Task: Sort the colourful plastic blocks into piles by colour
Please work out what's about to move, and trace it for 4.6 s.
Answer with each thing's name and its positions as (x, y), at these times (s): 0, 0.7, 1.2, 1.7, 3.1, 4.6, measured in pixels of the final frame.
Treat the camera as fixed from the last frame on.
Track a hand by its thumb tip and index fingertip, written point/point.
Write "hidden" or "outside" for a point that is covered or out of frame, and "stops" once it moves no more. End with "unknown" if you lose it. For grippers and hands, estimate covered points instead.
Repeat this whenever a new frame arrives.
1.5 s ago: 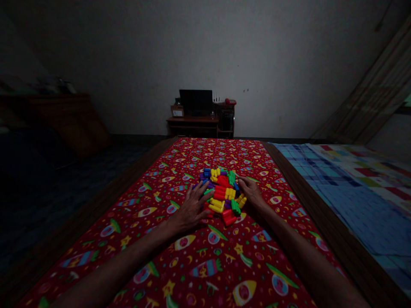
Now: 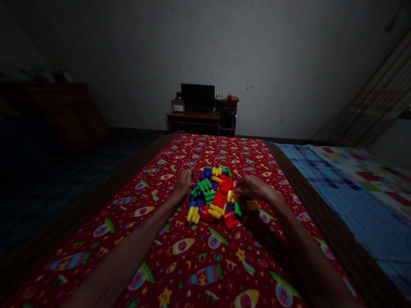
yellow plastic block: (217, 179) (217, 179) (215, 179) (234, 164) (294, 177) (294, 177)
left hand: (189, 168)/(196, 170) (191, 170)/(196, 174) (191, 170)/(197, 174) (192, 171)/(197, 175) (192, 170)/(197, 176) (211, 177)/(210, 177)
right hand: (235, 191)/(237, 194) (264, 170)/(262, 173) (216, 185)/(212, 178) (236, 168)/(233, 167) (232, 181)/(229, 183) (260, 165)/(257, 164)

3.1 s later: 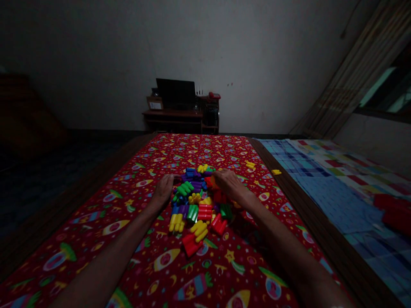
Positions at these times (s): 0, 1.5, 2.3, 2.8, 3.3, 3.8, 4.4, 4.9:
yellow plastic block: (276, 172) (276, 172) (275, 171) (269, 171) (261, 172) hidden hidden hidden
yellow plastic block: hidden (240, 162) (250, 164) (250, 164) (250, 164) (250, 164) hidden hidden
yellow plastic block: hidden (191, 178) (176, 174) (177, 174) (194, 189) (257, 165) hidden hidden
left hand: (173, 174)/(180, 179) (195, 179)/(194, 179) (181, 174)/(183, 181) (180, 176)/(183, 181) (198, 190)/(197, 189) (177, 177)/(186, 178) (178, 177)/(187, 181) (179, 177)/(187, 182)
right hand: (217, 181)/(214, 183) (245, 163)/(241, 161) (272, 171)/(270, 168) (253, 170)/(251, 163) (197, 192)/(190, 184) (257, 165)/(253, 164) (243, 166)/(247, 160) (199, 175)/(192, 169)

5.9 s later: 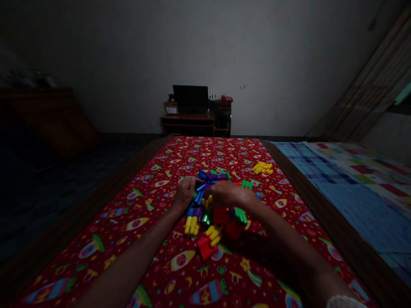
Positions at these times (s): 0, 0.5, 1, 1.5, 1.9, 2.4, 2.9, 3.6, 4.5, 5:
bunch of yellow plastic blocks: (207, 202) (205, 200) (260, 159) hidden hidden hidden hidden hidden hidden hidden
yellow plastic block: hidden hidden hidden (210, 211) (212, 209) (218, 195) (243, 162) (262, 165) hidden hidden
yellow plastic block: hidden hidden hidden hidden hidden (210, 203) (202, 184) (214, 186) (263, 165) hidden
yellow plastic block: (254, 209) (254, 209) (254, 209) (254, 209) (254, 209) (254, 209) (254, 209) (254, 209) (254, 209) (256, 198)
left hand: (194, 178)/(202, 183) (206, 187)/(217, 184) (239, 228)/(246, 220) (204, 179)/(206, 180) (192, 180)/(197, 178) (191, 176)/(197, 174) (209, 184)/(209, 188) (217, 188)/(214, 188) (226, 206)/(230, 205) (224, 207)/(229, 206)
right hand: (210, 203)/(208, 200) (210, 197)/(205, 194) (265, 160)/(264, 159) (240, 167)/(241, 173) (214, 209)/(210, 203) (220, 197)/(222, 194) (243, 163)/(244, 162) (264, 161)/(259, 161) (270, 163)/(269, 160) (249, 213)/(239, 204)

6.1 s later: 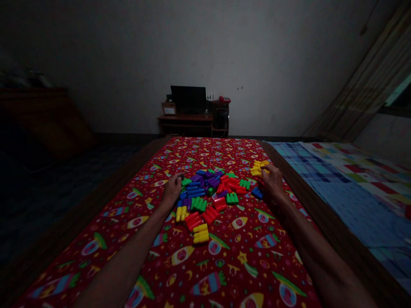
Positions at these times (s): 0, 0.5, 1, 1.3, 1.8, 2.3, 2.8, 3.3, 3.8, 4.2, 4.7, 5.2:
yellow plastic block: (182, 214) (194, 199) (207, 184) (211, 184) (275, 163) (273, 173) hidden hidden hidden hidden hidden hidden
yellow plastic block: (201, 234) (201, 234) (201, 234) (201, 234) (201, 234) (201, 234) (201, 234) (226, 171) (266, 168) hidden hidden hidden
left hand: (179, 179)/(184, 175) (179, 179)/(184, 175) (198, 182)/(202, 184) (202, 186)/(203, 188) (201, 185)/(201, 187) (200, 185)/(201, 187) (195, 183)/(199, 180) (189, 181)/(194, 177) (187, 181)/(193, 177) (185, 179)/(190, 176) (182, 176)/(186, 171) (181, 175)/(186, 171)
right hand: (262, 170)/(259, 169) (180, 222)/(177, 220) (208, 182)/(203, 180) (213, 180)/(208, 180) (277, 163)/(276, 161) (279, 172)/(277, 171) (205, 229)/(206, 227) (231, 173)/(227, 170) (271, 166)/(269, 164) (263, 159)/(259, 163) (223, 181)/(220, 177) (249, 188)/(246, 188)

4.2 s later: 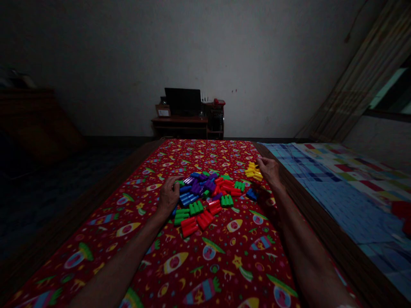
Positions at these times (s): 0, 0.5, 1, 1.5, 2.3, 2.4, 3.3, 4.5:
green plastic block: hidden hidden hidden hidden (211, 182) (210, 182) (221, 170) (221, 170)
green plastic block: hidden hidden hidden hidden (214, 189) (214, 189) hidden (226, 172)
right hand: (257, 160)/(253, 164) (218, 183)/(215, 179) (244, 190)/(241, 190) (219, 169)/(213, 170) (215, 189)/(212, 186) (215, 193)/(210, 189) (212, 188)/(205, 187) (230, 175)/(225, 169)

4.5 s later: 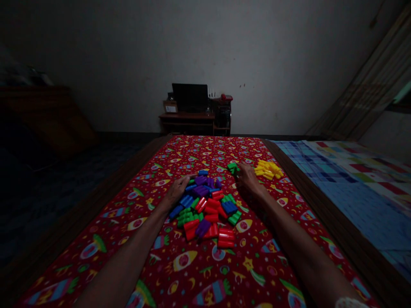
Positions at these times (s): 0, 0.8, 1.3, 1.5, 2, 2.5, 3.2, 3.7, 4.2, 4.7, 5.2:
green plastic block: (191, 181) (197, 178) (241, 164) (238, 167) (240, 167) (240, 167) (240, 167) hidden hidden hidden hidden
green plastic block: hidden hidden hidden hidden (205, 178) (242, 173) (244, 177) hidden hidden hidden hidden
green plastic block: (227, 199) (227, 199) (227, 199) (227, 199) (227, 199) (227, 199) (225, 198) (241, 173) (240, 172) (240, 172) hidden
green plastic block: (195, 203) (195, 203) (195, 203) (195, 203) (195, 203) (195, 203) (197, 191) (202, 180) (204, 182) (210, 185) (237, 165)
left hand: (192, 176)/(197, 177) (197, 174)/(196, 170) (191, 186)/(190, 183) (189, 187)/(189, 184) (205, 178)/(210, 165) (191, 182)/(191, 181) (194, 194)/(192, 195) (201, 181)/(201, 181) (203, 183)/(203, 182) (210, 189)/(212, 184) (204, 205)/(207, 202)
right hand: (238, 172)/(234, 166) (207, 182)/(203, 176) (243, 165)/(241, 168) (242, 168)/(240, 174) (206, 183)/(201, 177) (244, 171)/(242, 168) (227, 206)/(225, 202) (241, 171)/(240, 169) (244, 177)/(243, 180) (213, 184)/(211, 186) (240, 171)/(238, 169)

